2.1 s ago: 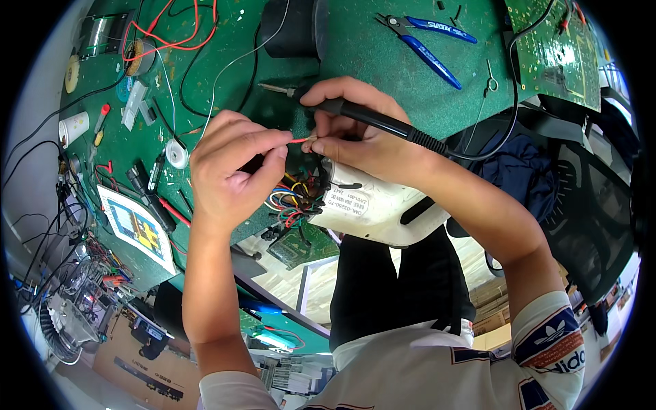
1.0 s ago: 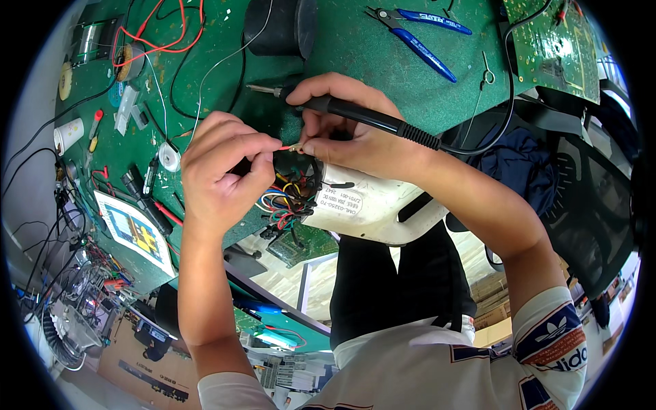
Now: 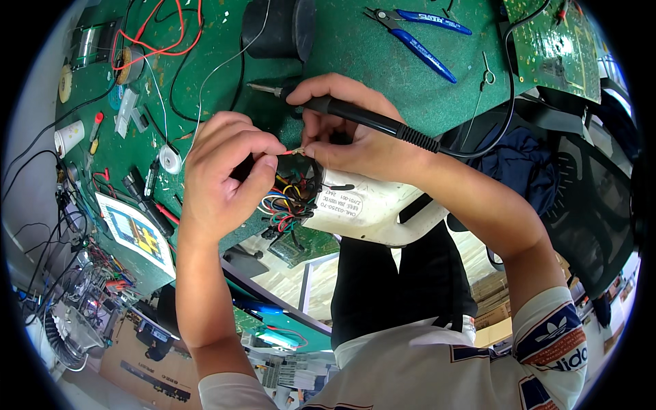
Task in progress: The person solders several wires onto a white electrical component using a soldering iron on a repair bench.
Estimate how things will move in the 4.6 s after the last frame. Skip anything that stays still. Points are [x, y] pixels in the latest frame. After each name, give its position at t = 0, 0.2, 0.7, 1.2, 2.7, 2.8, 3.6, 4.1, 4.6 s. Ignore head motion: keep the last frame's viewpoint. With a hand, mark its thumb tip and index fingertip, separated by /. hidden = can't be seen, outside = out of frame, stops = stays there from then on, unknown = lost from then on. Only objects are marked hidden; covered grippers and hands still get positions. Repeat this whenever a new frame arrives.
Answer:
black soldering iron: [344, 109] [344, 108] [343, 109] hidden [346, 100] [346, 98] [410, 132] [401, 148] [396, 151]

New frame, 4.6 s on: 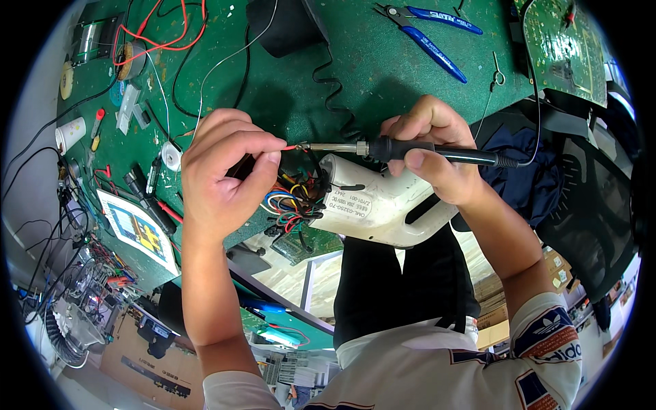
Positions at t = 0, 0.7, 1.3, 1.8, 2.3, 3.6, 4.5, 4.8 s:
black soldering iron: [406, 151] [404, 154] [399, 167] [397, 169] [397, 171] [370, 217] [367, 222] [362, 225]
right hand: [405, 157]/[406, 140] [400, 167]/[401, 144] [394, 180]/[395, 153] [390, 184]/[392, 155] [389, 188]/[391, 158] [365, 230]/[369, 198] [358, 232]/[369, 209] [354, 231]/[363, 213]

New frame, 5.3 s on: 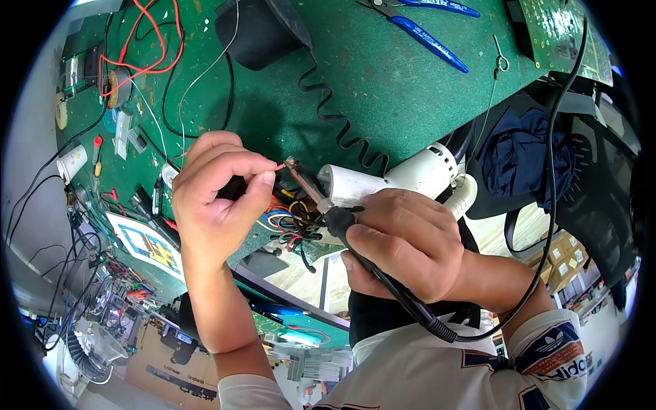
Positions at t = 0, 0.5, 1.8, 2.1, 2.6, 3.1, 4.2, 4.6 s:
right hand: [355, 246]/[356, 231] [356, 249]/[358, 233] [355, 254]/[359, 237] [350, 255]/[357, 233] stops

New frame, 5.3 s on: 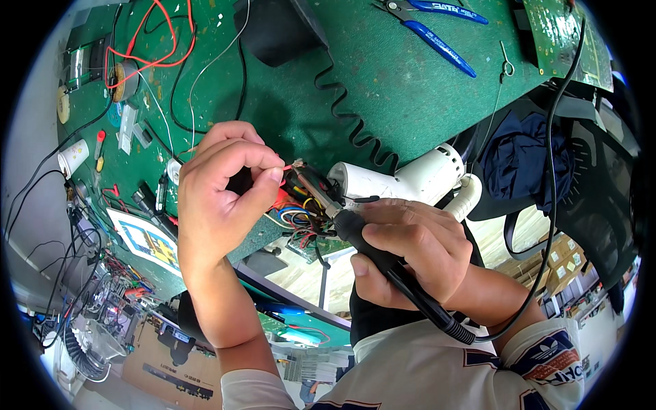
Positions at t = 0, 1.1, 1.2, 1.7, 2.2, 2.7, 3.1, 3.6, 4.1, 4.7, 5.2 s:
black soldering iron: [371, 248] [367, 247] [367, 247] [368, 247] [368, 246] [379, 238] [382, 238] [382, 239] [375, 239] [370, 243] [404, 214]
right hand: [360, 253]/[374, 232] [356, 247]/[368, 231] [357, 248]/[369, 230] [357, 249]/[369, 229] [357, 249]/[369, 227] [363, 247]/[380, 223] [367, 244]/[385, 220] [367, 245]/[381, 221] [362, 242]/[373, 223] [357, 243]/[372, 228] [384, 223]/[409, 191]

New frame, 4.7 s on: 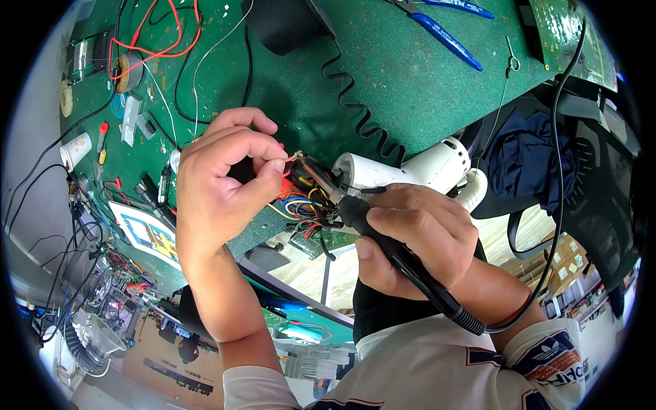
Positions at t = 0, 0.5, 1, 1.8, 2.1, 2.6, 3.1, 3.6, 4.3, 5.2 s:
black soldering iron: [377, 235] [412, 205] [461, 167] [438, 133] [440, 113] [528, 125] hidden hidden hidden hidden
red wire with stripped end: [289, 159] [289, 158] [282, 151] [289, 150] [295, 150] [286, 142] [272, 144] [274, 145] [280, 146] [297, 143]
left hand: [273, 163]/[275, 157] [272, 163]/[274, 157] [268, 166]/[270, 151] [268, 158]/[273, 150] [272, 158]/[276, 148] [270, 157]/[266, 152] [264, 158]/[256, 159] [267, 161]/[258, 163] [271, 159]/[262, 160] [269, 151]/[271, 143]
right hand: [364, 235]/[379, 219] [392, 214]/[417, 182] [452, 186]/[469, 150] [426, 155]/[433, 109] [420, 128]/[427, 89] [541, 144]/[530, 99] unknown

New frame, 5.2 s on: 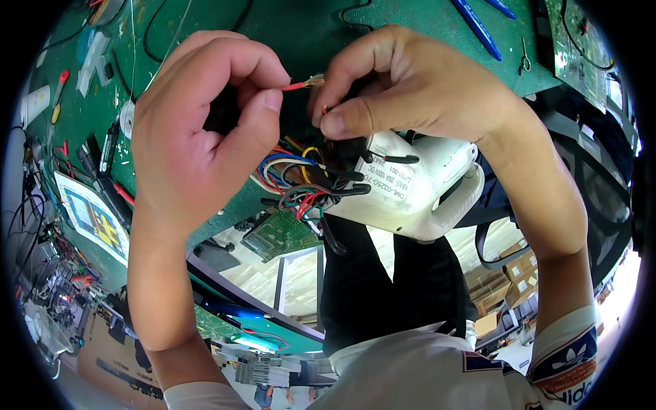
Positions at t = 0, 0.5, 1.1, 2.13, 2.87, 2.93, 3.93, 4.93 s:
red wire with stripped end: [294, 86] [284, 73] [283, 77] [284, 59] [292, 86] [292, 93] [296, 105] [291, 100]
black-sleeved component wire: [328, 113] [339, 133] [345, 111] [321, 108] [331, 118] [332, 119] [335, 114] [331, 101]
left hand: [253, 93]/[260, 80] [263, 85]/[260, 69] [256, 89]/[256, 72] [243, 94]/[265, 78] [256, 103]/[267, 76] [256, 104]/[266, 78] [268, 108]/[270, 93] [248, 102]/[270, 91]
right hand: [329, 130]/[321, 122] [333, 124]/[329, 112] [348, 108]/[344, 103] [332, 109]/[337, 126] [347, 125]/[354, 135] [349, 127]/[356, 136] [347, 119]/[359, 136] [345, 96]/[341, 118]

